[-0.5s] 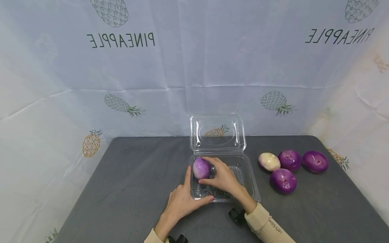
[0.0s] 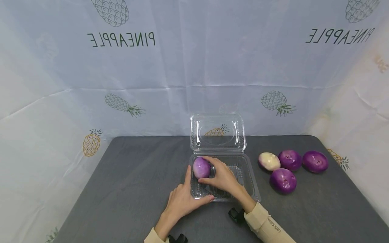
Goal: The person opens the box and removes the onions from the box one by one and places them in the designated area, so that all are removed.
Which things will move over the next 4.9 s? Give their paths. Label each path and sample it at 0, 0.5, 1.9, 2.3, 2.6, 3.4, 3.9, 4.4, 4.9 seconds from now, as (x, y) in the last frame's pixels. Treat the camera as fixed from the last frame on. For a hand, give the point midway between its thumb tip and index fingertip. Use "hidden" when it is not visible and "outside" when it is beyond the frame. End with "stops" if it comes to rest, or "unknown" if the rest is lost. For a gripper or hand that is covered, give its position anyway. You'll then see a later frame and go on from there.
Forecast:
light purple peeled onion: (202, 167) (202, 167) (215, 164) (225, 164) (238, 165) (288, 168) (309, 173) (314, 178) (313, 181)
right hand: (200, 171) (201, 170) (214, 168) (223, 168) (236, 168) (287, 172) (310, 174) (316, 178) (315, 180)

